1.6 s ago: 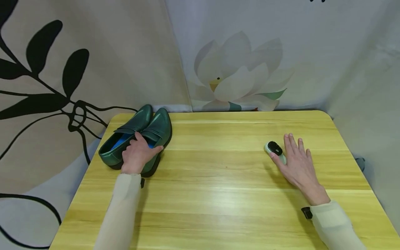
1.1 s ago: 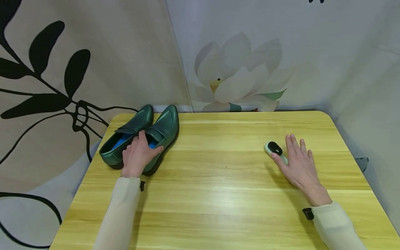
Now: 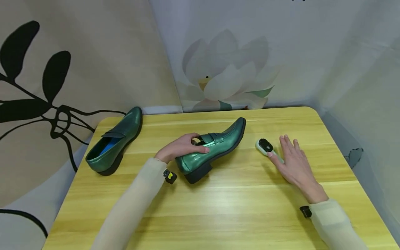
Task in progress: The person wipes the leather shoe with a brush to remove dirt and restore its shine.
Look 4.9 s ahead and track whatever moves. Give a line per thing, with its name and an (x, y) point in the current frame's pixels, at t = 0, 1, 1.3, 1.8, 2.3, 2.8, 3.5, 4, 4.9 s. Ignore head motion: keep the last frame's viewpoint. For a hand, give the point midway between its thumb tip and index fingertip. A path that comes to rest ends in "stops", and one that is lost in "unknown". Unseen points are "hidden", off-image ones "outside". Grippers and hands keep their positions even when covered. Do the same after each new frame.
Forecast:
green leather loafer: (211, 149) (223, 145) (221, 142) (220, 140) (220, 140) (224, 143) stops
white shoe brush with black bristles: (269, 151) (269, 151) (269, 151) (269, 151) (269, 151) (270, 147) (277, 145) (278, 136) (259, 137)
left hand: (201, 142) (211, 137) (210, 134) (203, 134) (201, 133) (208, 142) (209, 141) (210, 140) (211, 138)

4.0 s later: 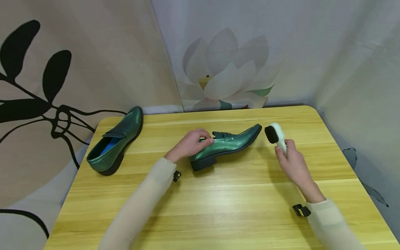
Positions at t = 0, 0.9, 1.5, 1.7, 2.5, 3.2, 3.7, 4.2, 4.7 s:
white shoe brush with black bristles: (279, 140) (259, 140) (221, 164) (214, 165) (225, 155) (240, 148) (259, 138) (245, 151) (263, 131)
right hand: (275, 144) (256, 143) (217, 165) (210, 167) (223, 156) (237, 149) (254, 137) (244, 150) (260, 129)

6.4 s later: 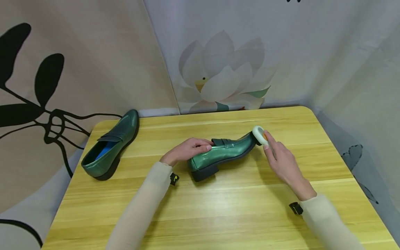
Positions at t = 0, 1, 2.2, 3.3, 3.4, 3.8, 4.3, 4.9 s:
green leather loafer: (224, 153) (224, 152) (227, 148) (225, 145) (225, 145) stops
white shoe brush with black bristles: (263, 140) (267, 130) (247, 144) (254, 143) (258, 137) (265, 123) (259, 136) (215, 170)
left hand: (207, 151) (208, 151) (215, 148) (211, 144) (211, 144) (210, 141) stops
right hand: (260, 139) (266, 127) (244, 144) (250, 142) (254, 136) (263, 119) (255, 135) (213, 171)

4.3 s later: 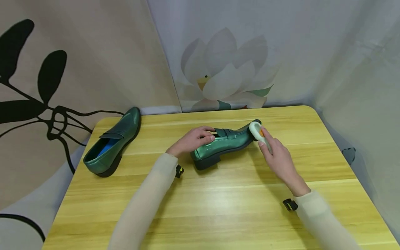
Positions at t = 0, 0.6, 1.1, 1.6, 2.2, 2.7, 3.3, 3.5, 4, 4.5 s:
white shoe brush with black bristles: (261, 135) (216, 169) (242, 146) (235, 153) (229, 161) (234, 150) (244, 139) (230, 149) (252, 141) (256, 147)
left hand: (211, 140) (209, 138) (207, 137) (208, 137) (209, 138) (210, 138) (212, 140) (212, 140) (213, 145) (213, 150)
right hand: (257, 134) (214, 169) (238, 150) (232, 155) (228, 161) (230, 153) (239, 141) (229, 148) (249, 141) (253, 146)

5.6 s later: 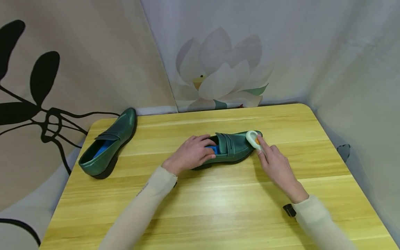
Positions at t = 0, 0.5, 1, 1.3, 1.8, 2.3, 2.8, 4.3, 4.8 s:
white shoe brush with black bristles: (257, 143) (240, 157) (231, 141) (233, 148) (231, 142) (237, 154) (231, 136) (236, 148) (240, 147)
right hand: (254, 143) (239, 157) (227, 142) (229, 148) (227, 141) (233, 153) (227, 136) (233, 148) (236, 147)

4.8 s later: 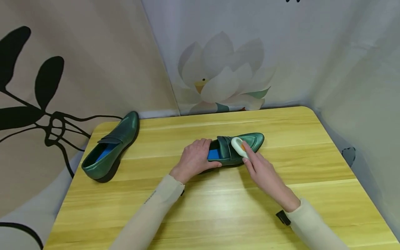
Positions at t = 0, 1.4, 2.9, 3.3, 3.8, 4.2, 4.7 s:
white shoe brush with black bristles: (242, 150) (241, 139) (253, 148) (259, 143) (262, 143) (253, 141) (265, 136)
right hand: (239, 150) (238, 139) (250, 147) (255, 143) (258, 143) (250, 143) (261, 138)

